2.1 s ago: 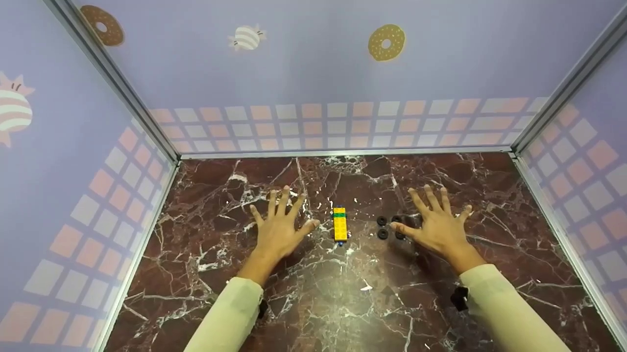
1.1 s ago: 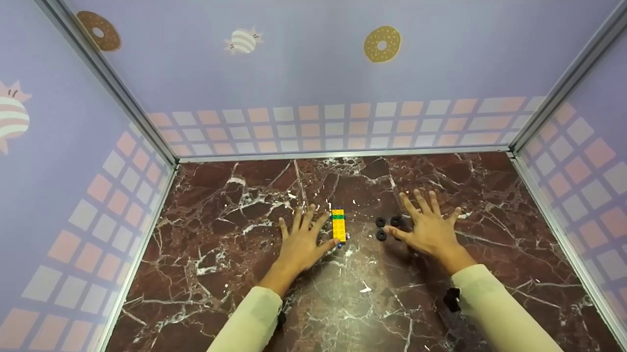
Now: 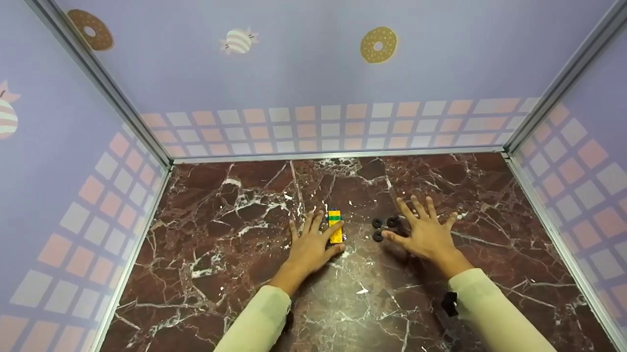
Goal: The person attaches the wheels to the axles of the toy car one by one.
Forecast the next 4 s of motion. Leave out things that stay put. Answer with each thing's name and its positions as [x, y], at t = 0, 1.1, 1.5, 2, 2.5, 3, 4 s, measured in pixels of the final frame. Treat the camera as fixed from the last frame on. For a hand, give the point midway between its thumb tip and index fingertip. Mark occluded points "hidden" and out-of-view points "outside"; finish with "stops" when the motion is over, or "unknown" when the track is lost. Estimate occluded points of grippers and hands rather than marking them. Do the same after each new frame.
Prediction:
left hand: [340, 229] [342, 229] [342, 229] [342, 227] [343, 224] [344, 223] [339, 213]

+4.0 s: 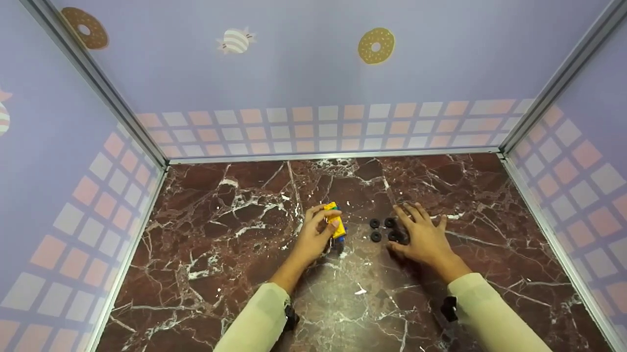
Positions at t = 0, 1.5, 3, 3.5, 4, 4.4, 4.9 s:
small black toy wheel: [375, 237] [375, 237] [373, 237] [373, 233] [371, 225] [367, 221] [362, 217]
right hand: [389, 220] [373, 226] [368, 233] [370, 228] [366, 222] [360, 218] [356, 215]

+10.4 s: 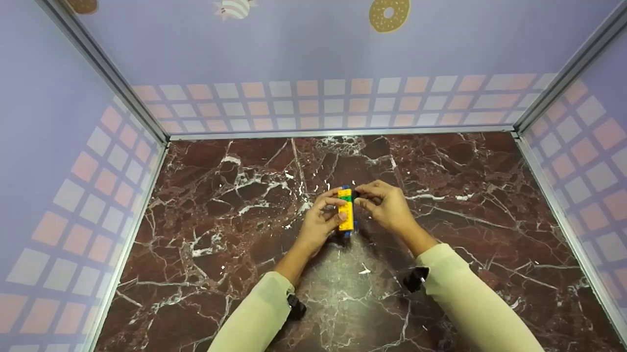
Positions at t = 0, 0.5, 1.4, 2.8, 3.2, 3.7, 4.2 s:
right hand: [352, 192] [352, 191] [353, 190] [380, 208] [387, 213] [390, 214] [392, 215]

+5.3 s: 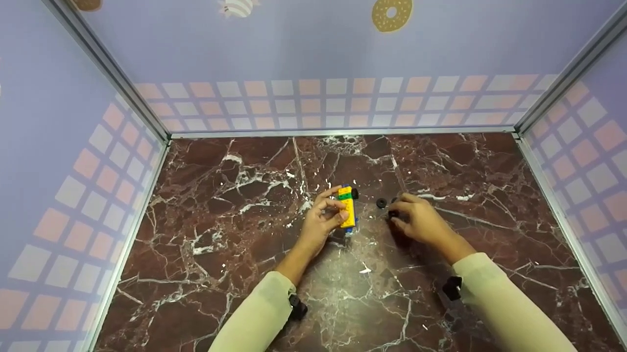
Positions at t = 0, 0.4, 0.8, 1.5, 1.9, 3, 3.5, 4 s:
small black toy wheel: [393, 214] [388, 212] [384, 211] [377, 210] [372, 211] [362, 218] stops
right hand: [386, 210] [382, 209] [379, 207] [371, 207] [367, 208] [357, 215] stops

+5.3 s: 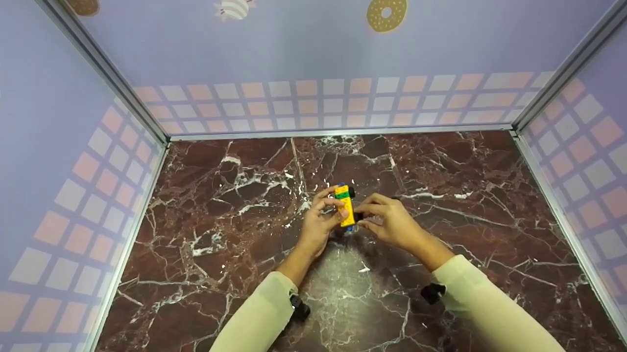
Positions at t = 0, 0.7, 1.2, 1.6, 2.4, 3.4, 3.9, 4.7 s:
small black toy wheel: [352, 192] [353, 191] [352, 191] [352, 192] [354, 193] [355, 193] [357, 194] [364, 198]
right hand: [352, 213] [353, 213] [352, 214] [352, 213] [353, 216] [354, 206] [354, 192] [347, 184]

